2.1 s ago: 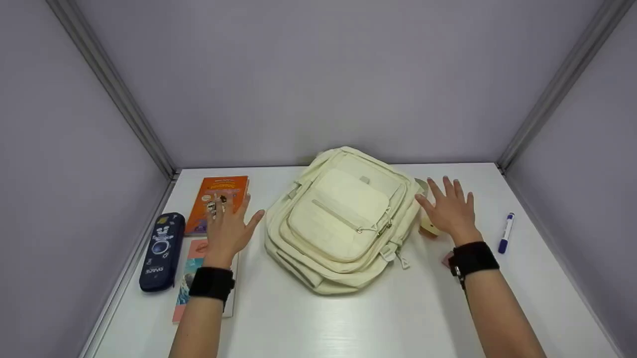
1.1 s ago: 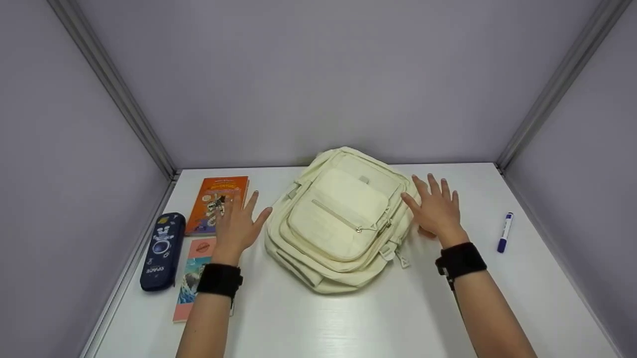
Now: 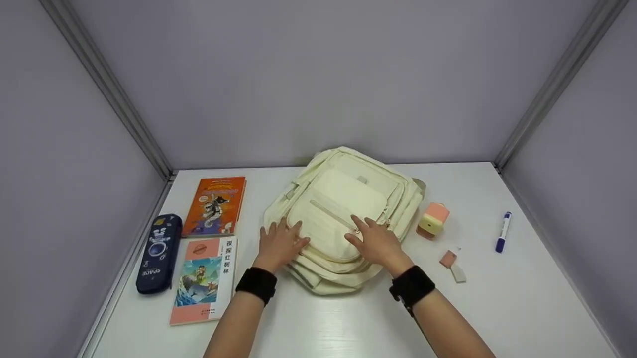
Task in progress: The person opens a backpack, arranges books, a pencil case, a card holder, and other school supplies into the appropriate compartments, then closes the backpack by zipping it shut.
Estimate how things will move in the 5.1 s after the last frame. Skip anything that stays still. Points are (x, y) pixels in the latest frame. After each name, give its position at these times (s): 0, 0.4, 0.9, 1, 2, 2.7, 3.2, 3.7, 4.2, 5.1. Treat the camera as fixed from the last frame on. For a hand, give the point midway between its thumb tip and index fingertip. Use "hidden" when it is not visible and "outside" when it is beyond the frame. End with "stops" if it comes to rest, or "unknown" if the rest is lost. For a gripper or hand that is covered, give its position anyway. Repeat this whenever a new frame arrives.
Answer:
cream backpack: (341, 219) (341, 220) (338, 224) (336, 226) (325, 228) stops
left hand: (306, 228) (306, 233) (308, 243) (309, 246) (317, 260) (314, 253) (318, 248) unknown
right hand: (350, 224) (349, 235) (352, 245) (352, 246) unknown

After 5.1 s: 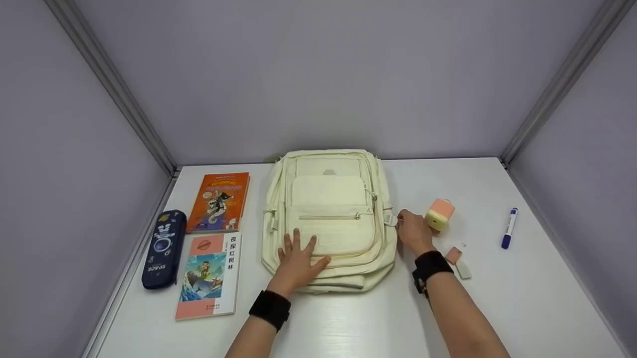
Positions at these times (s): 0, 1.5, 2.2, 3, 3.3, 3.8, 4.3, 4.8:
right hand: (399, 218) (399, 242) (398, 235) (402, 250) (399, 257) (396, 265) (387, 267) (377, 272)

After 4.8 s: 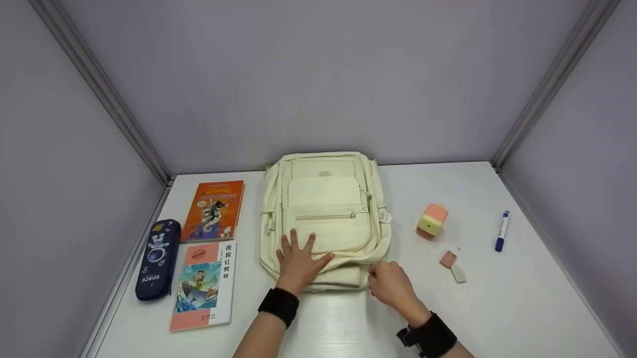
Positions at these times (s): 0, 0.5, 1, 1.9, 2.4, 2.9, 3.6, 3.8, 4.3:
right hand: (373, 278) (375, 274) (373, 270) (376, 258) stops

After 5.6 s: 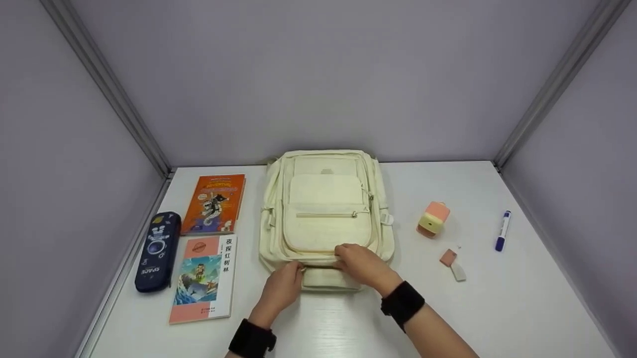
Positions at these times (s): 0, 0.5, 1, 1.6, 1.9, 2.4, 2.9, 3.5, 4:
left hand: (305, 268) (303, 267) (293, 264) (266, 259) (262, 254) (256, 240) (254, 224) (256, 222) (266, 224)
right hand: (336, 262) (340, 259) (343, 258) (346, 257) (345, 257) (347, 260) (347, 263) (343, 261) (349, 258)

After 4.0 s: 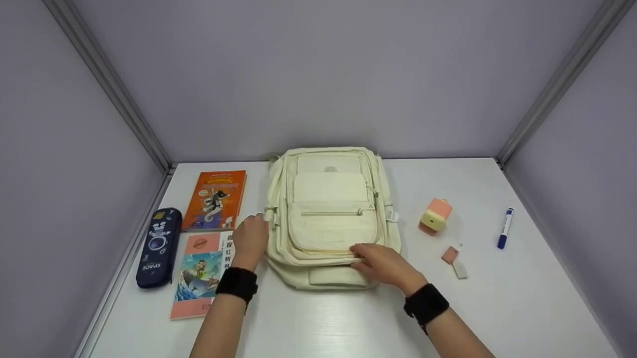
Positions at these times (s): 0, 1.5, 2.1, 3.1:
left hand: (268, 220) (304, 236) (297, 209) (280, 202)
right hand: (352, 256) (359, 237) (369, 217) (370, 178)

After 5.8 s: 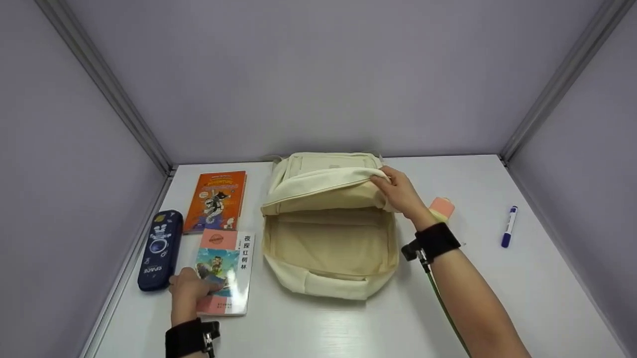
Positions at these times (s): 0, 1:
pink and white illustrated book: (222, 271) (217, 241)
left hand: (210, 279) (199, 245)

